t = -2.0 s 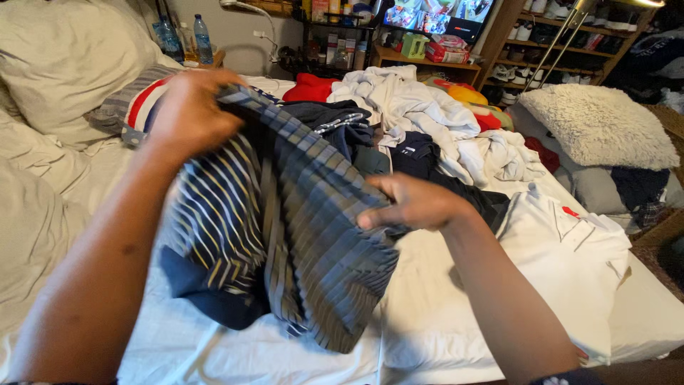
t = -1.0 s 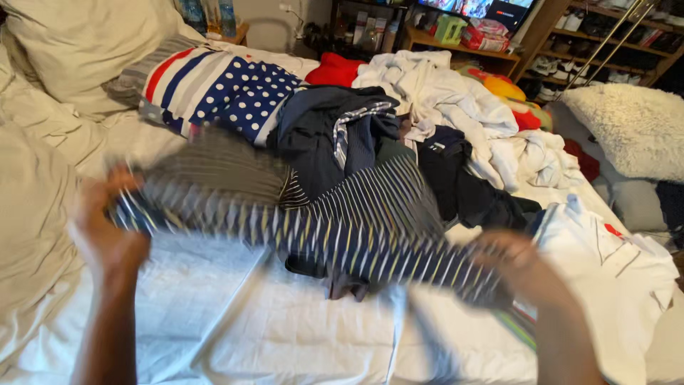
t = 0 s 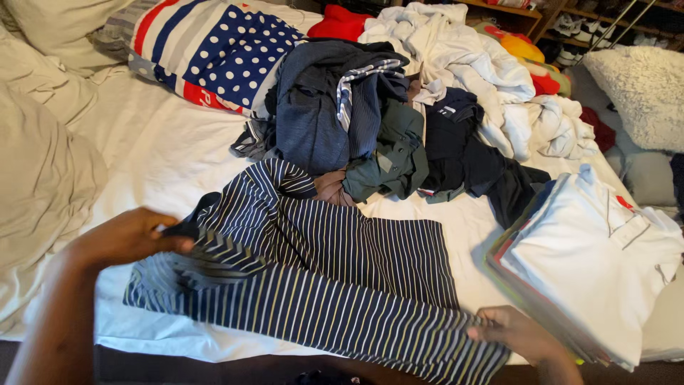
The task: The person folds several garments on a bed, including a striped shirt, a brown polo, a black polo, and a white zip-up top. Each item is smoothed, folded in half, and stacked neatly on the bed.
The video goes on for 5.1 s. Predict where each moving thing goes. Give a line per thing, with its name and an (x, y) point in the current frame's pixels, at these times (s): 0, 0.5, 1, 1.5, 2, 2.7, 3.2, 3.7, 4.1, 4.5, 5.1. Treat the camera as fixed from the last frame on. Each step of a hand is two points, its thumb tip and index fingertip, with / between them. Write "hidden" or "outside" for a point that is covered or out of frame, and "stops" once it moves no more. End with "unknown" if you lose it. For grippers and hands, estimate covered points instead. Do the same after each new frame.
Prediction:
navy striped polo shirt: (310, 273) (314, 280) (318, 274) (313, 286) (314, 285) (331, 249) (324, 271) (328, 275) (321, 271) (320, 275) (338, 280)
left hand: (190, 244)/(181, 239) (180, 257)/(141, 270) (141, 267)/(149, 271) (139, 287)/(107, 289) (293, 210)/(290, 177) (219, 121)/(231, 104) (200, 158)/(212, 167) (233, 213)/(212, 218) (209, 228)/(205, 230) (227, 197)/(209, 212) (292, 232)/(266, 208)
right hand: (471, 334)/(478, 335) (458, 341)/(466, 342) (495, 337)/(486, 329) (464, 349)/(472, 355) (435, 247)/(446, 239) (488, 212)/(490, 199) (487, 263)/(483, 252) (480, 280)/(497, 297) (476, 292)/(488, 298) (460, 279)/(485, 307) (501, 270)/(493, 265)

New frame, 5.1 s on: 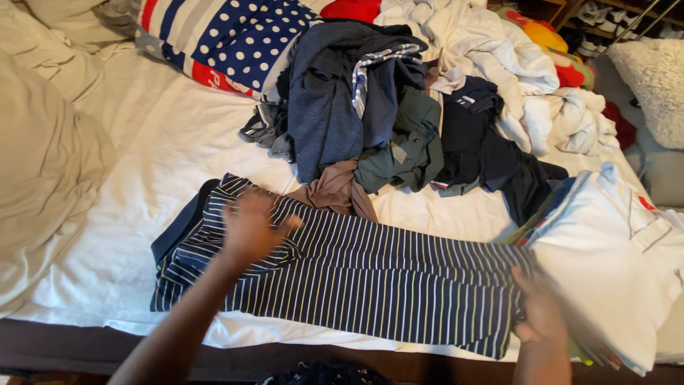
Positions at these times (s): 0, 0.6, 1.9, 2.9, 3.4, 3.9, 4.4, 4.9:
navy striped polo shirt: (342, 273) (266, 247) (309, 239) (489, 205) (594, 239) (582, 248) (595, 261) (597, 268)
left hand: (296, 223)/(270, 196) (307, 265)/(291, 228) (213, 223)/(222, 224) (496, 176)/(530, 194) (571, 198)/(608, 213) (579, 210)/(576, 231) (514, 262)/(509, 252) (385, 214)/(378, 167)
right hand: (512, 271)/(504, 266) (294, 188)/(295, 166) (385, 215)/(377, 208) (583, 287)/(578, 252) (626, 298)/(630, 272) (603, 330)/(616, 289) (579, 343)/(608, 309) (444, 201)/(469, 171)

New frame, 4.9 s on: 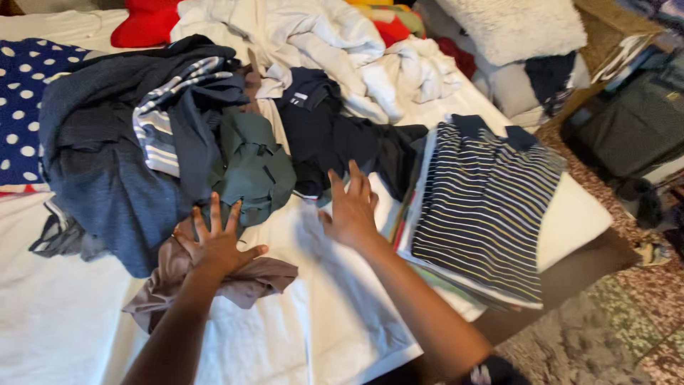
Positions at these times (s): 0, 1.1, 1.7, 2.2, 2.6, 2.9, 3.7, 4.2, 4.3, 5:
brown polo shirt: (203, 283) (225, 266) (204, 262) (246, 162) (234, 59) (245, 123) (194, 74) (41, 32) (63, 43) (138, 87)
navy underwear with lettered waistband: (312, 102) (277, 92) (291, 194) (259, 299) (294, 180) (285, 269) (283, 227) (280, 173) (280, 164) hidden
off-white garment: (271, 86) (247, 72) (255, 174) (257, 202) (264, 92) (296, 181) (296, 181) (269, 65) (269, 64) hidden
dark green buttoned shirt: (252, 166) (252, 166) (231, 208) (174, 231) (148, 157) (189, 209) (189, 209) (233, 115) (236, 113) (230, 154)
left hand: (269, 250)/(240, 200) (267, 232)/(231, 208) (266, 257)/(242, 221) (219, 191)/(248, 180) (159, 62)/(201, 63) (221, 159)/(210, 183) (124, 22)/(164, 22) outside outside outside/(69, 14)
right hand: (320, 215)/(333, 171) (283, 103)/(290, 92) (293, 230)/(293, 222) (254, 331)/(291, 340) (371, 205)/(378, 211) (302, 267)/(327, 229) (253, 240)/(263, 187) (234, 116)/(246, 95) (255, 131)/(264, 117) (209, 64)/(195, 30)

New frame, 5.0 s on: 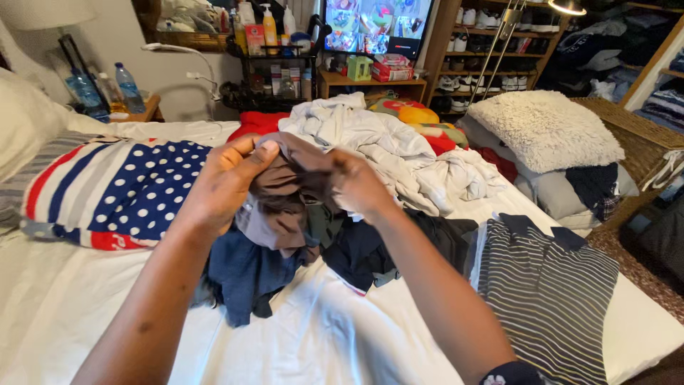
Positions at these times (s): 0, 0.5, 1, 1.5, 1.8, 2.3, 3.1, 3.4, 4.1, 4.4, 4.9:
brown polo shirt: (283, 187) (302, 207) (309, 269) (253, 261) (240, 366) (271, 351) (319, 322) (287, 334) (289, 380) (288, 384) outside
left hand: (269, 147)/(284, 156) (199, 223)/(203, 187) (27, 175)/(76, 174) outside (201, 208)/(223, 187) (247, 320)/(233, 304) (60, 311)/(46, 304) (19, 311)/(12, 312) outside outside outside
right hand: (328, 175)/(321, 155) (405, 124)/(401, 99) (422, 155)/(416, 146) (440, 146)/(439, 133) (281, 284)/(302, 192) (309, 219)/(288, 199) (505, 140)/(509, 123) (473, 204)/(463, 181) (519, 255)/(502, 248) (561, 258)/(560, 253) (635, 213)/(640, 204)

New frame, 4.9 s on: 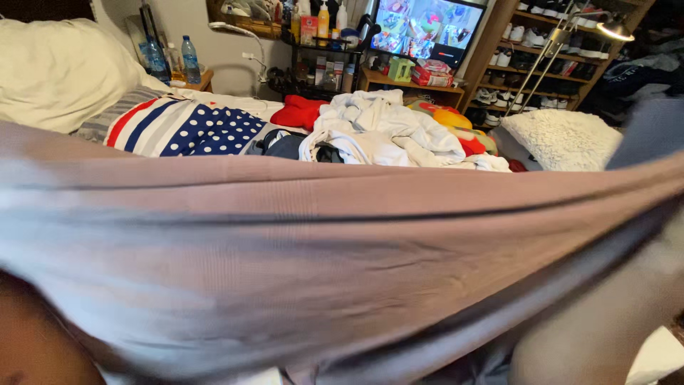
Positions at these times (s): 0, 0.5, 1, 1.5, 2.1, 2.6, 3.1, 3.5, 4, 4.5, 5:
brown polo shirt: (342, 262) (298, 299) (303, 326) (293, 335) (274, 326) (283, 304) (275, 312) (263, 351) (266, 342) (266, 351) (271, 335)
left hand: (2, 170)/outside (176, 217)/(152, 202) (178, 274)/(148, 269) (150, 290)/(127, 289) (201, 264)/(215, 234) (170, 217)/(171, 216) (146, 245)/(147, 240) (118, 311)/(128, 302) (154, 267)/(129, 288) (153, 275)/(135, 292) (126, 278)/(99, 273)
right hand: (622, 170)/(625, 159) (390, 193)/(414, 172) (417, 274)/(430, 265) (426, 305)/(436, 291) (352, 242)/(379, 226) (379, 202)/(379, 200) (396, 223)/(394, 220) (420, 289)/(410, 289) (392, 250)/(394, 252) (403, 261)/(400, 262) (412, 258)/(423, 255)

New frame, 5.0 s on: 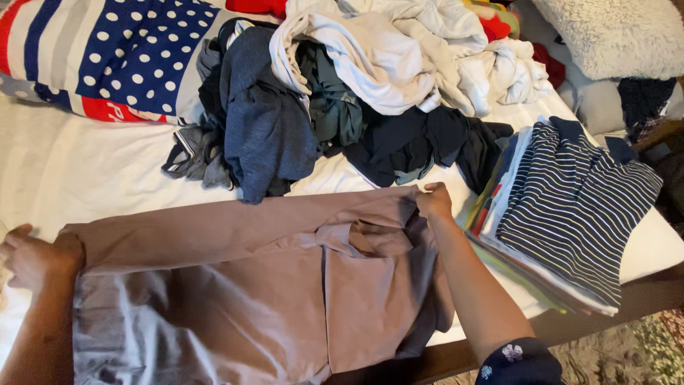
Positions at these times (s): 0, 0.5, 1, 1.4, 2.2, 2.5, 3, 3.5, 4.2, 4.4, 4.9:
brown polo shirt: (256, 283) (267, 279) (245, 283) (237, 286) (246, 276) (239, 276) (234, 276) (231, 288) (229, 290) (234, 290) (225, 299)
left hand: (68, 236)/(31, 232) (109, 221)/(102, 221) (180, 244)/(160, 229) (305, 290)/(293, 265) (341, 331)/(323, 270) (341, 309)/(340, 293) (305, 274)/(322, 270) (321, 283)/(334, 280) (324, 296)/(334, 288) (314, 292)/(326, 287) (335, 379)/(325, 318)
right hand: (414, 194)/(427, 189) (411, 187)/(412, 183) (398, 222)/(409, 210) (409, 286)/(413, 313) (398, 291)/(386, 290) (384, 286)/(374, 268) (341, 312)/(346, 294) (400, 323)/(377, 274) (394, 329)/(360, 298) (386, 334)/(362, 319) (380, 297)/(369, 286)

